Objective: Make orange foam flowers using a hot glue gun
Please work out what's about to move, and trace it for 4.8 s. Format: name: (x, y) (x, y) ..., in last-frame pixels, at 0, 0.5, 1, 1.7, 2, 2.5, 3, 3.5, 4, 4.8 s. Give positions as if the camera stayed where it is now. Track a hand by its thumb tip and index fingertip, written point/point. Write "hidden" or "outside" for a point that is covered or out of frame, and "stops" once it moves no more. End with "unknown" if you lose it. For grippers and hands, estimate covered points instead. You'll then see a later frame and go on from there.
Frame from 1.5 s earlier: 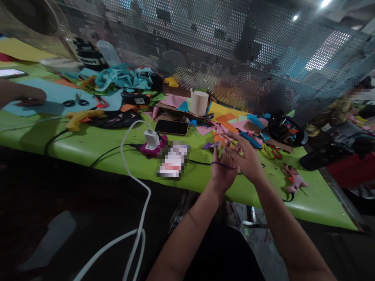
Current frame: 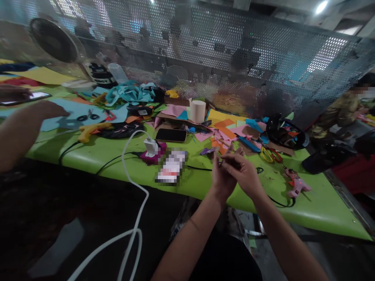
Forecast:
thin purple stem: (224, 162) (223, 162) (221, 160) (228, 159) (229, 158) (231, 154) (240, 149) (240, 150) (240, 149) (236, 153)
left hand: (218, 152)/(233, 144) (218, 150)/(234, 144) (217, 153)/(230, 146) (230, 160)/(228, 160) (227, 158)/(229, 161) (230, 156)/(229, 158) (216, 152)/(212, 144) (201, 148)/(203, 145) (215, 148)/(208, 150) (216, 151)/(213, 148)
right hand: (223, 166)/(220, 159) (222, 165)/(218, 162) (221, 165)/(221, 159) (230, 162)/(230, 156) (232, 162)/(230, 156) (234, 158)/(230, 155) (243, 153)/(241, 151) (245, 154)/(243, 152) (244, 154)/(242, 153) (239, 156)/(237, 154)

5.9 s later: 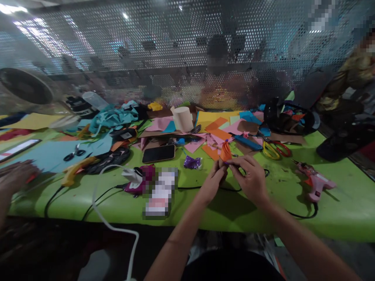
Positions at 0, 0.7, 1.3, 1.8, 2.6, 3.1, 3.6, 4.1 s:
right hand: (231, 165)/(226, 164) (230, 168)/(225, 166) (231, 168)/(227, 168) (232, 168)/(227, 169) (231, 169)/(226, 167) (230, 170)/(232, 168) stops

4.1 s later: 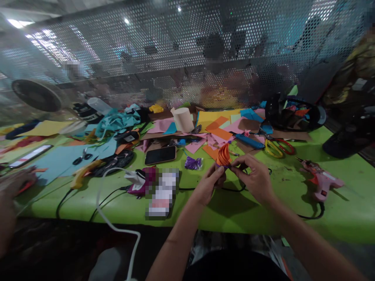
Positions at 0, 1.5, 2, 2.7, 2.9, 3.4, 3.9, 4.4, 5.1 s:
left hand: (225, 168)/(224, 170) (226, 169)/(225, 171) (222, 164)/(227, 166) (218, 162)/(224, 168) (221, 165)/(222, 168) (221, 164)/(222, 162) (220, 164)/(224, 167) (219, 163)/(226, 169) (215, 160)/(229, 172)

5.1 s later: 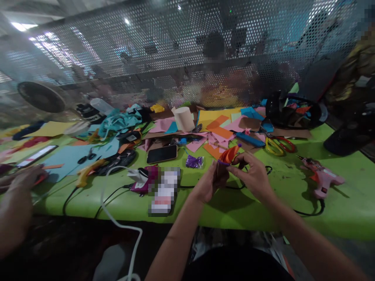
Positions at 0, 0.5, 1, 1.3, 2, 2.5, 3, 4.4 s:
right hand: (229, 166)/(235, 166) (229, 164)/(235, 165) (230, 164)/(236, 166) (230, 163)/(236, 165) (229, 165)/(235, 165) (231, 162)/(235, 164) (230, 162)/(235, 165) (224, 167)/(226, 160)

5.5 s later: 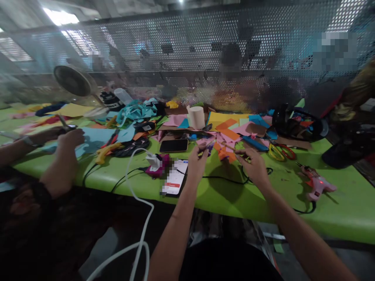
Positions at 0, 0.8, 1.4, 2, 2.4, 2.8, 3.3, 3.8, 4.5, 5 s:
small clear bag of purple pieces: (203, 148) (217, 158) (218, 161) (218, 163) (219, 165) (218, 164) (217, 165) (216, 166) (219, 163) (222, 160)
left hand: (208, 149)/(208, 147) (220, 162)/(217, 159) (217, 165)/(217, 163) (215, 166)/(215, 165) (216, 167)/(216, 167) (215, 168)/(216, 168) (215, 168)/(216, 168) (217, 168)/(217, 170) (220, 166)/(219, 169) (224, 163)/(223, 166)
right hand: (237, 155)/(235, 154) (222, 160)/(223, 162) (220, 162)/(221, 163) (218, 163)/(220, 162) (219, 164)/(221, 166) (218, 165)/(220, 164) (217, 165)/(220, 162) (219, 165)/(221, 165) (223, 161)/(226, 161) (227, 158)/(229, 158)

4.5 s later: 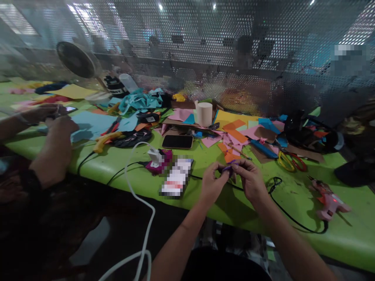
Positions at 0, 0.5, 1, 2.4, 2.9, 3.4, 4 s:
small clear bag of purple pieces: (227, 167) (231, 165) (228, 162) (215, 153) (216, 152) (218, 156) (227, 162)
left hand: (228, 171)/(227, 174) (233, 168)/(231, 171) (227, 162)/(225, 165) (227, 159)/(225, 158) (217, 155)/(215, 150) (218, 157)/(218, 157) (224, 167)/(225, 165)
right hand: (232, 166)/(235, 166) (238, 163)/(239, 163) (250, 157)/(252, 158) (248, 157)/(246, 157) (243, 161)/(242, 157) (240, 162)/(236, 161) (227, 165)/(230, 166)

